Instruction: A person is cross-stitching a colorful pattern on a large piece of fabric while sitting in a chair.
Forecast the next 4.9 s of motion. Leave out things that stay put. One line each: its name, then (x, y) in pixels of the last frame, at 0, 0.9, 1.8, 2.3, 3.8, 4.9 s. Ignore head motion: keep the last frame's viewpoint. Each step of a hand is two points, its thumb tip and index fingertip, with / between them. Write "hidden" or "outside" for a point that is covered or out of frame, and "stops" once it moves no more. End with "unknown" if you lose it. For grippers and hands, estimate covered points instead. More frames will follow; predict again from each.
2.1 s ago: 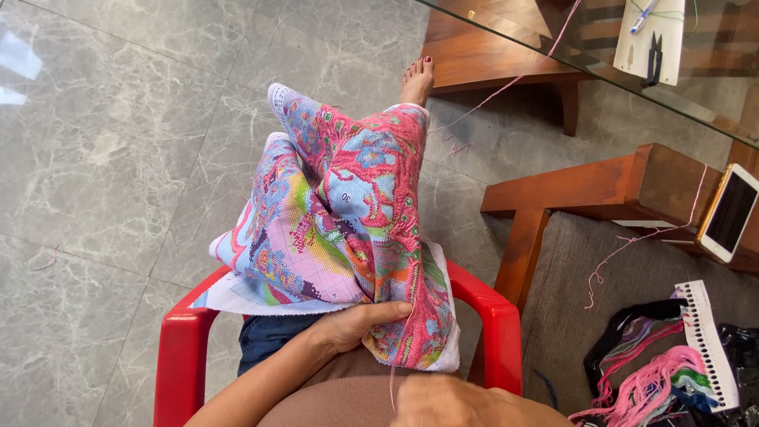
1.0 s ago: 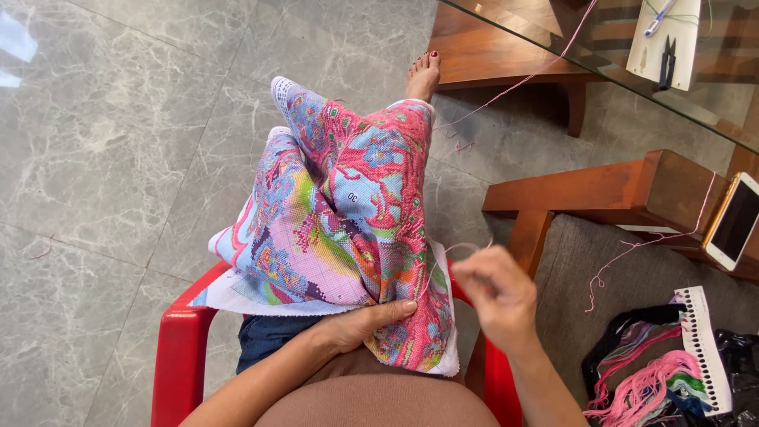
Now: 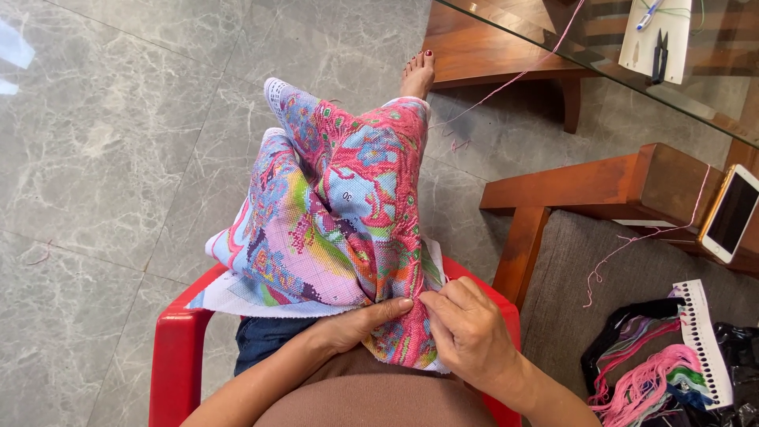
needle with pink thread: (420, 295) (419, 293) (414, 291) (415, 292) (391, 379) (427, 296)
left hand: (409, 301)/(422, 293) (407, 300)/(424, 297) (406, 297)/(421, 276) (408, 295)/(422, 280) (409, 309)/(423, 295) (415, 308)/(426, 305)
right hand: (431, 301)/(422, 296) (426, 293)/(423, 295) (420, 291)/(416, 298) (419, 292)/(415, 294) (386, 416)/(417, 415) (439, 302)/(431, 293)

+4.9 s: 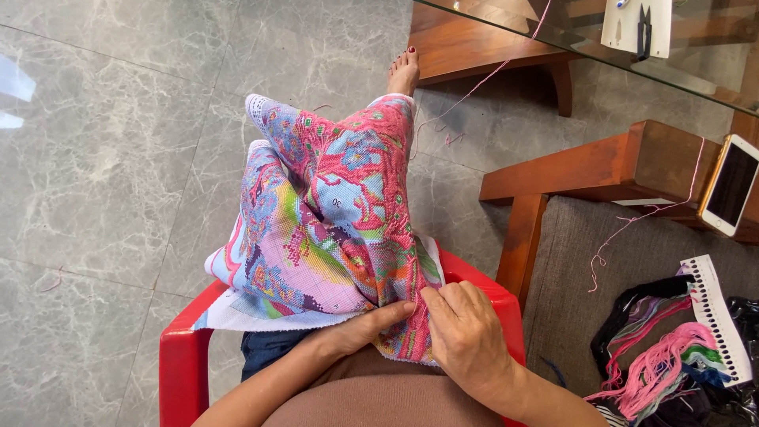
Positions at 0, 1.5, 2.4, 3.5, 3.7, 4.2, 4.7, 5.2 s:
needle with pink thread: (421, 293) (412, 291) (408, 297) (437, 290) (434, 291) (434, 291) (432, 287) (428, 287)
left hand: (412, 305)/(424, 301) (404, 289)/(412, 264) (414, 301)/(430, 303) (423, 286)/(437, 273) (423, 287)/(437, 271) (425, 290)/(436, 281) (420, 281)/(429, 269) (416, 280)/(423, 259)
right hand: (433, 297)/(425, 289) (423, 291)/(417, 291) (414, 313)/(404, 304) (444, 300)/(442, 288) (439, 296)/(440, 287) (444, 293)/(440, 288) (440, 288)/(440, 284) (436, 287)/(434, 286)

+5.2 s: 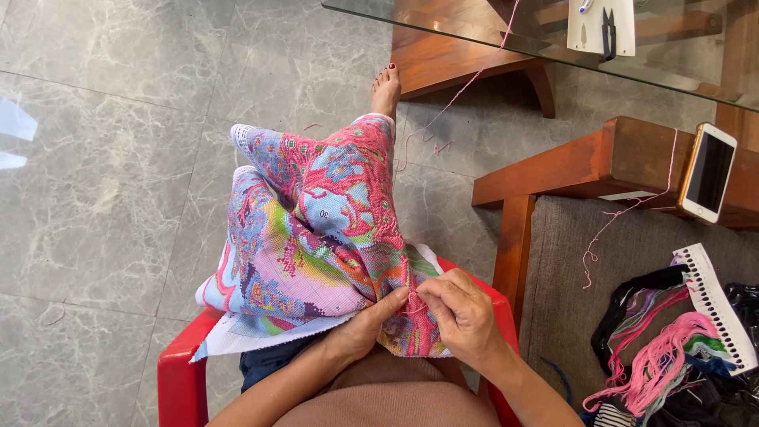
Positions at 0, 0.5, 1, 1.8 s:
colorful cross-stitch fabric: (321, 246) (325, 243) (311, 261) (309, 267)
needle with pink thread: (414, 293) (405, 293) (358, 319) (358, 258)
left hand: (404, 287)/(411, 267) (401, 302)/(413, 280) (376, 352)/(394, 346) (362, 340)/(380, 316)
right hand: (422, 292)/(420, 292) (406, 295)/(410, 292) (379, 322)/(363, 318) (384, 237)/(380, 239)

